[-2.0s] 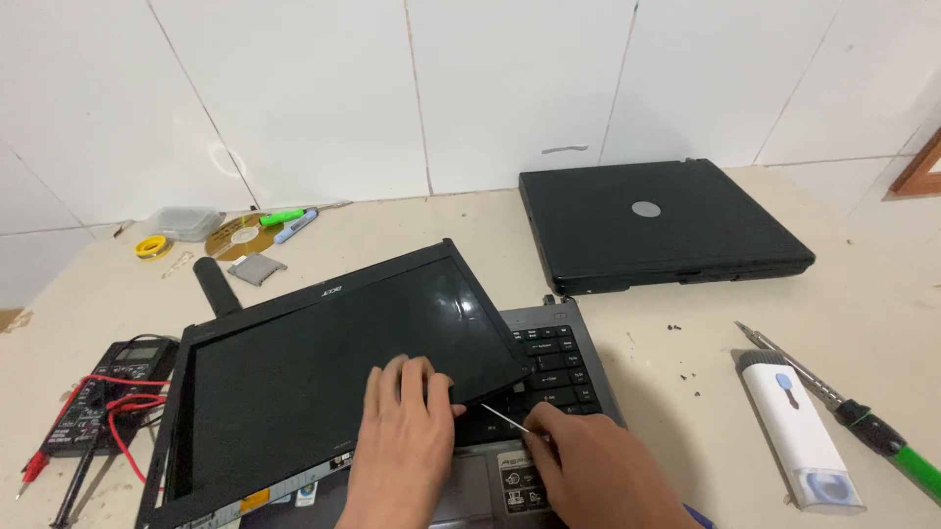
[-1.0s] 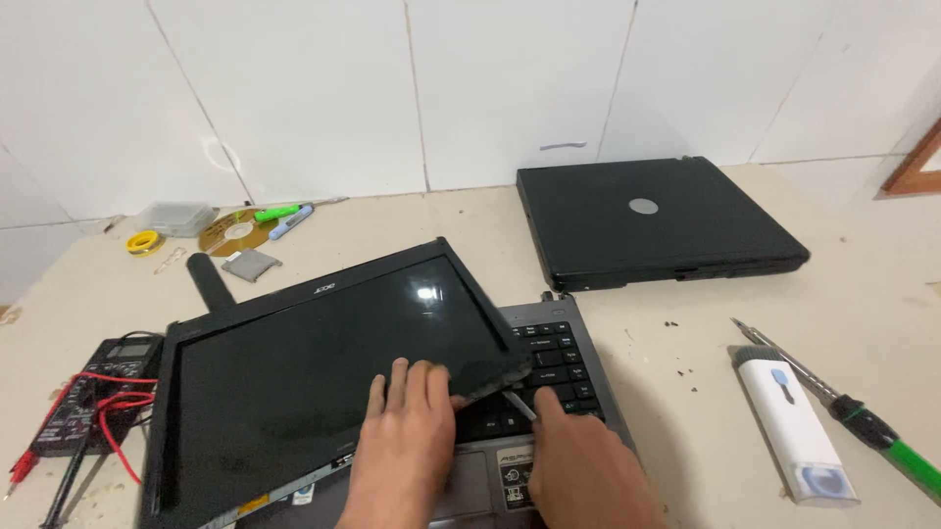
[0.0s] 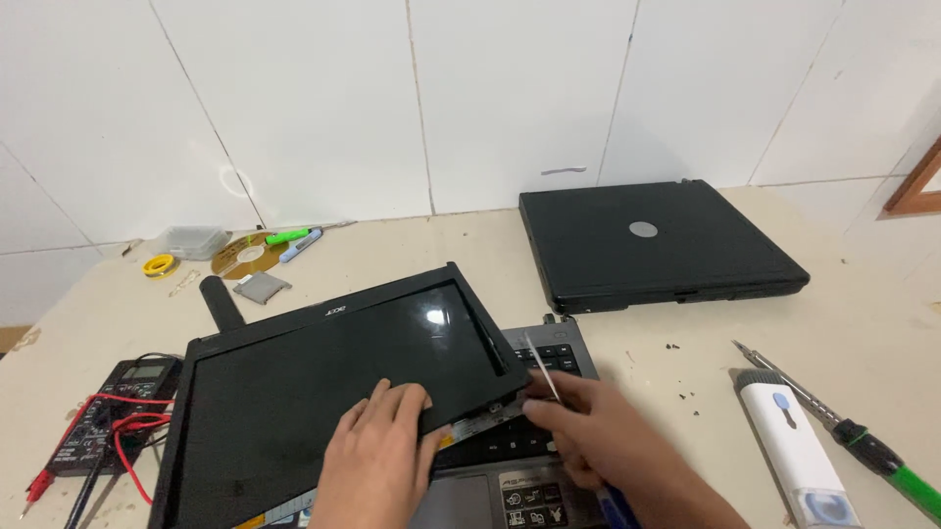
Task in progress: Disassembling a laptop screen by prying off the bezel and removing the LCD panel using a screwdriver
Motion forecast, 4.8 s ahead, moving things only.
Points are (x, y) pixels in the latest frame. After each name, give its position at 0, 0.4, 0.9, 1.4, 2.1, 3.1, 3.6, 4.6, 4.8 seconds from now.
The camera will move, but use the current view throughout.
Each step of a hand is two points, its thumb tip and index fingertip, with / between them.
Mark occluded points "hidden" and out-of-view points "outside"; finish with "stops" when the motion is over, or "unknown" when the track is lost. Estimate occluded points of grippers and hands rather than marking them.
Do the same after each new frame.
blue-handled screwdriver: (576, 438) (579, 435) (617, 430) (567, 377) (590, 436) (620, 432) (642, 403) (500, 485) (480, 509)
black Acer screen bezel: (338, 400) (339, 399) (371, 427) (357, 414) (385, 411) (386, 396) (398, 373) stops
laptop LCD panel assembly: (341, 403) (339, 404) (371, 427) (357, 414) (385, 411) (386, 396) (398, 373) stops
left hand: (436, 440)/(425, 416) (418, 461)/(421, 437) (302, 431)/(301, 403) (235, 417)/(174, 438) (287, 419)/(286, 412) (417, 521)/(432, 436) (346, 507)/(411, 430) (299, 430)/(282, 427) (286, 449)/(286, 427)
right hand: (531, 402)/(517, 376) (525, 409)/(524, 392) (555, 412)/(553, 426) (526, 353)/(517, 338) (519, 433)/(532, 476) (550, 382)/(552, 366) (576, 374)/(590, 354) (469, 490)/(449, 474) (458, 505)/(444, 495)

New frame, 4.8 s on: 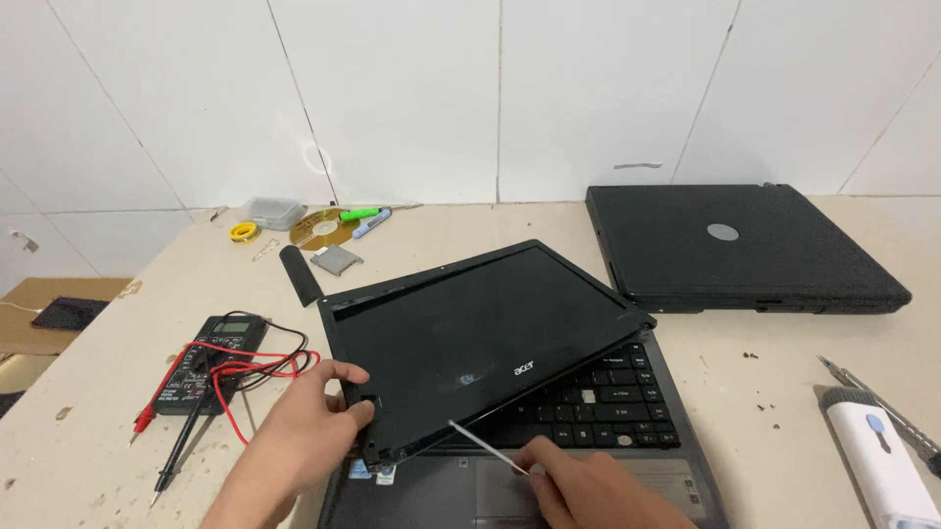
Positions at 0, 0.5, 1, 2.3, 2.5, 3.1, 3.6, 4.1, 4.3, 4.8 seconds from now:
blue-handled screwdriver: (550, 488) (542, 496) (529, 503) (541, 475) (552, 479) (580, 476) (625, 442) (732, 410) (748, 373) (836, 354)
black Acer screen bezel: (470, 342) (471, 339) (475, 335) (469, 338) (466, 339) (469, 338) (468, 335) (445, 298) (443, 271) (584, 282)
left hand: (370, 407)/(368, 387) (373, 408)/(369, 386) (378, 413)/(372, 393) (386, 410)/(375, 397) (380, 406)/(373, 391) (378, 400)/(375, 387) (377, 404)/(375, 391) (338, 345)/(284, 320) (342, 339)/(353, 317) (377, 339)/(388, 323)
right hand: (530, 481)/(513, 471) (525, 492)/(513, 490) (523, 517)/(520, 500) (531, 516)/(544, 478) (529, 522)/(544, 480) (550, 523)/(556, 458) (633, 451)/(615, 428) (688, 346)/(675, 369) (714, 303)/(680, 328) (805, 292)/(776, 292)

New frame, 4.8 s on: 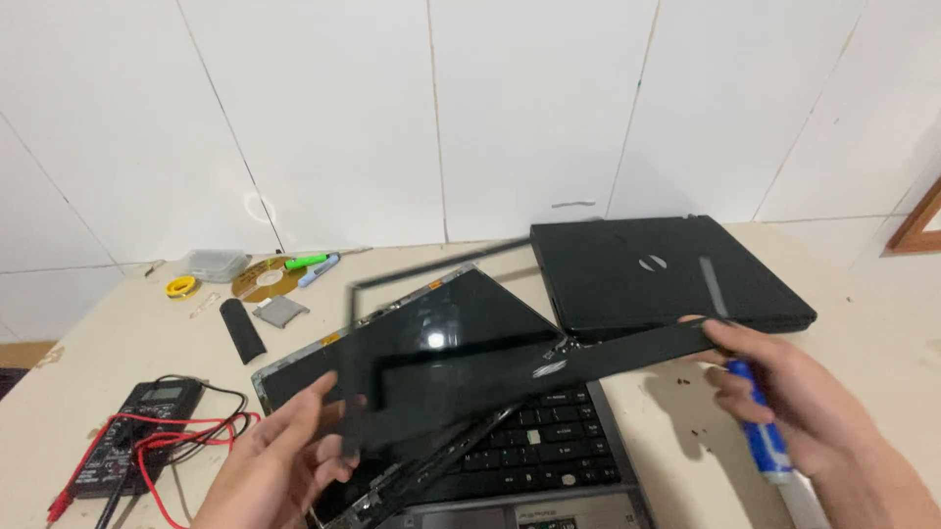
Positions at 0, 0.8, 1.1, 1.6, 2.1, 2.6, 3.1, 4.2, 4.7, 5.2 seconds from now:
blue-handled screwdriver: (743, 379) (794, 377) (792, 386) (666, 416) (690, 434) (689, 451) (691, 450) (678, 437) (678, 437) (666, 436)
black Acer screen bezel: (515, 326) (654, 267) (639, 270) stops
laptop LCD panel assembly: (415, 386) (411, 391) (404, 389) (364, 396) (437, 415) (444, 443) (466, 460) (439, 412) (445, 407) (465, 416)
left hand: (312, 398)/(327, 379) (302, 447)/(284, 453) (294, 432)/(296, 432) (211, 430)/(225, 407) (263, 418)/(274, 410) (301, 409)/(273, 452) (293, 441)/(294, 460) (255, 400)/(280, 409) (269, 393)/(279, 377) (306, 398)/(321, 390)
right hand: (711, 323)/(689, 324) (790, 324)/(781, 323) (772, 333)/(771, 328) (606, 357)/(597, 383) (630, 443)/(651, 446) (634, 473)/(672, 466) (628, 450)/(674, 449) (625, 467)/(588, 418) (618, 450)/(623, 427) (607, 445)/(613, 447)

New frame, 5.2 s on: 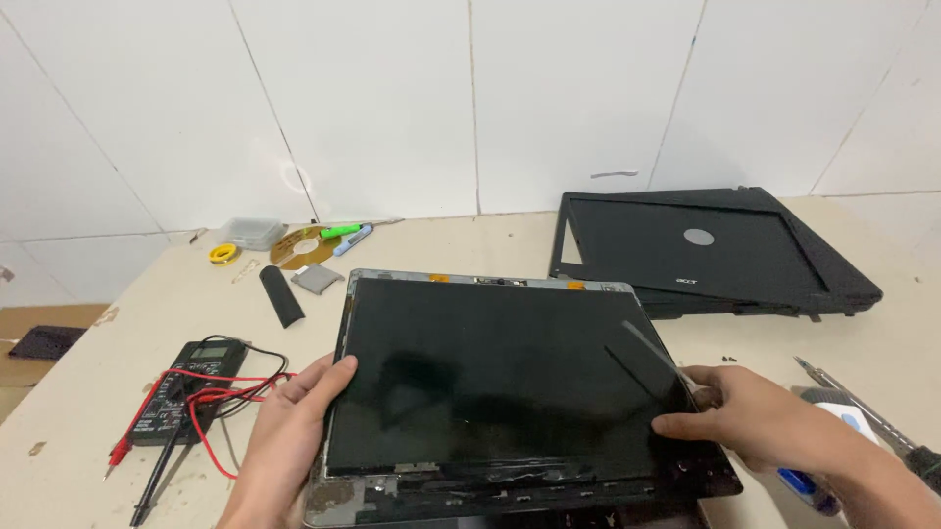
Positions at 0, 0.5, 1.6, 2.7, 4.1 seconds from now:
blue-handled screwdriver: (720, 414) (639, 445) (589, 514) (649, 416) (683, 387)
laptop LCD panel assembly: (507, 385) (490, 395) (479, 413) (491, 433) (510, 407)
left hand: (353, 361)/(367, 354) (335, 360)/(356, 365) (327, 375)/(352, 391) (342, 429)/(340, 446) (480, 412)/(481, 359)
right hand: (655, 421)/(661, 423) (578, 512)/(562, 444) (594, 518)/(542, 468) (609, 442)/(609, 410) (642, 406)/(665, 381)

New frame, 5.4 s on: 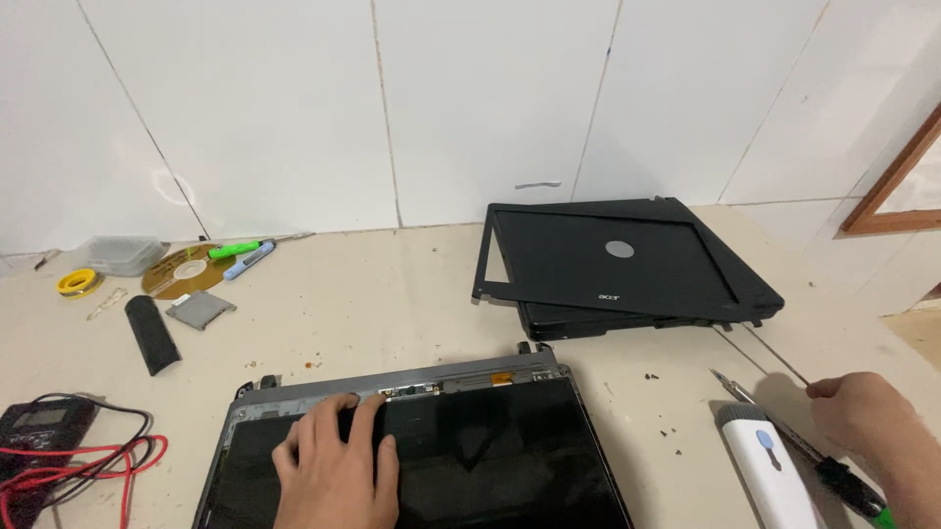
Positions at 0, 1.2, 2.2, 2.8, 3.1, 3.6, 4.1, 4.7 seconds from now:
blue-handled screwdriver: (831, 404) (774, 404) (744, 415) stops
laptop LCD panel assembly: (412, 463) (418, 464) (417, 459) (415, 458) (411, 458) (418, 462) (376, 450) (358, 425)
white cleaning brush tool: (769, 470) (769, 470) (769, 470) (769, 470) (769, 470) (767, 437) (583, 426) (533, 407)
left hand: (389, 443)/(381, 399) (270, 414)/(272, 388) (243, 429)/(206, 492) (254, 430)/(224, 475) (249, 437)/(218, 477) (255, 437)/(218, 479) (195, 403)/(194, 412) (215, 419)/(172, 430)
right hand: (830, 408)/(808, 399) (730, 414)/(729, 391) (586, 400)/(605, 442) (571, 407)/(593, 443) (617, 386)/(631, 405) (727, 418)/(753, 405) (564, 432)/(532, 394) (554, 401)/(538, 378)

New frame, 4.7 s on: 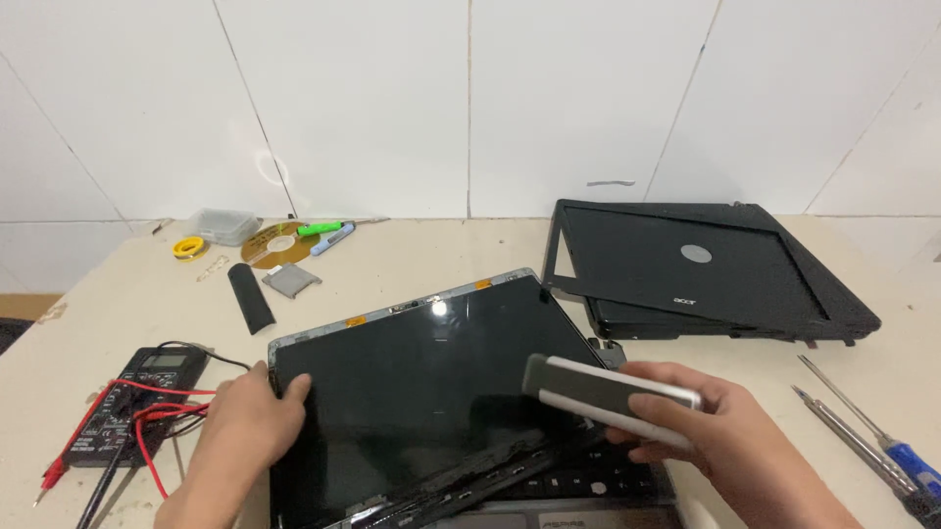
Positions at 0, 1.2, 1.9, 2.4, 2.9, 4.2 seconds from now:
white cleaning brush tool: (612, 398) (573, 403) (573, 403) (574, 410) (586, 414) (650, 394)
left hand: (306, 378)/(268, 384) (440, 414)/(423, 361) (454, 424)/(448, 369) (457, 439)/(452, 379) (453, 440)/(445, 378) (488, 452)/(468, 373)

